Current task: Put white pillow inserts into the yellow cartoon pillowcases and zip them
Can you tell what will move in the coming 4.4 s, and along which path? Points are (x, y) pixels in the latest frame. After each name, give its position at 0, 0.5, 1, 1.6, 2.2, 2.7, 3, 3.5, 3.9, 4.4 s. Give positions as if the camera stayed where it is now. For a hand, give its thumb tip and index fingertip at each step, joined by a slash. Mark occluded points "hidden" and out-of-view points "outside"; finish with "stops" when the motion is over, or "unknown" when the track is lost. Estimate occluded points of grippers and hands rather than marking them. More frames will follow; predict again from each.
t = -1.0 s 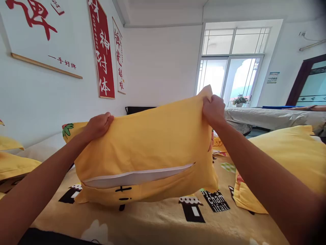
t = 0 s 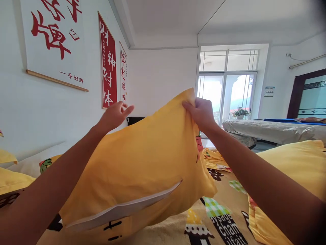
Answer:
yellow cartoon pillowcase: (140, 170) (141, 171) (153, 170) (147, 173) (143, 161) (135, 141) (146, 193) (149, 189) (146, 209) (141, 213)
white pillow insert: (127, 208) (139, 217) (140, 212) (134, 219) (124, 208) (125, 168) (145, 210) (133, 213) (127, 189) (144, 189)
left hand: (134, 108)/(129, 112) (178, 89)/(175, 100) (186, 94)/(175, 101) (173, 99)/(165, 104) (175, 87)/(164, 94) (187, 80)/(174, 78) (177, 131)/(173, 136) (179, 185)/(184, 173) (156, 205)/(161, 192) (142, 204)/(138, 205)
right hand: (184, 103)/(189, 107) (185, 112)/(185, 112) (189, 136)/(194, 134) (180, 131)/(184, 133) (181, 141)/(183, 143) (180, 143)/(175, 148) (194, 174)/(195, 183) (201, 181)/(199, 187) (199, 187)/(201, 189) (173, 211)/(171, 197)

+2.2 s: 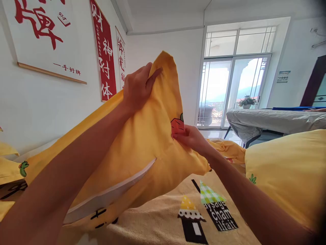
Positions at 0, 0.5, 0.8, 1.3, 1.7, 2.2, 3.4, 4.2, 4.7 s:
yellow cartoon pillowcase: (130, 153) (122, 133) (138, 183) (142, 179) (141, 197) (135, 200) (118, 184) (125, 186) (125, 186)
white pillow insert: (107, 197) (111, 160) (137, 198) (126, 201) (123, 179) (138, 179) (129, 211) hidden hidden
left hand: (160, 71)/(151, 81) (176, 62)/(163, 62) (172, 122)/(168, 127) (169, 175)/(176, 164) (149, 193)/(155, 181) (135, 192)/(132, 193) (219, 231)/(221, 236) unknown
right hand: (172, 132)/(174, 134) (170, 134)/(165, 139) (187, 165)/(188, 173) (195, 171)/(194, 177) (194, 176)/(196, 179) (166, 198)/(165, 186) outside outside outside

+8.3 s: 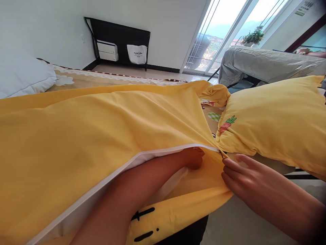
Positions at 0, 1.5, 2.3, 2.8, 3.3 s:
yellow cartoon pillowcase: (107, 146) (107, 146) (107, 144) (109, 150) (110, 156)
white pillow insert: (143, 159) (141, 159) hidden hidden (139, 118)
left hand: (197, 163)/(196, 166) (200, 158)/(199, 152) unknown
right hand: (237, 178)/(228, 180) (233, 169)/(224, 175) (230, 169)/(219, 169) (220, 160)/(215, 152) (190, 136)/(187, 136)

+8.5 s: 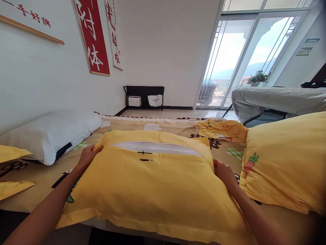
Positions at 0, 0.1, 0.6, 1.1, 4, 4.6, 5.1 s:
yellow cartoon pillowcase: (150, 180) (150, 179) (153, 184) (151, 182) (154, 186) (162, 118) (157, 166)
white pillow insert: (153, 148) (152, 147) (153, 154) (155, 150) (156, 152) (156, 146) (156, 141)
left hand: (104, 148)/(102, 150) (104, 147)/(102, 150) (106, 154)/(104, 160) unknown
right hand: (213, 163)/(212, 165) (213, 162)/(213, 165) (208, 168)/(209, 171) (220, 190)/(223, 193) unknown

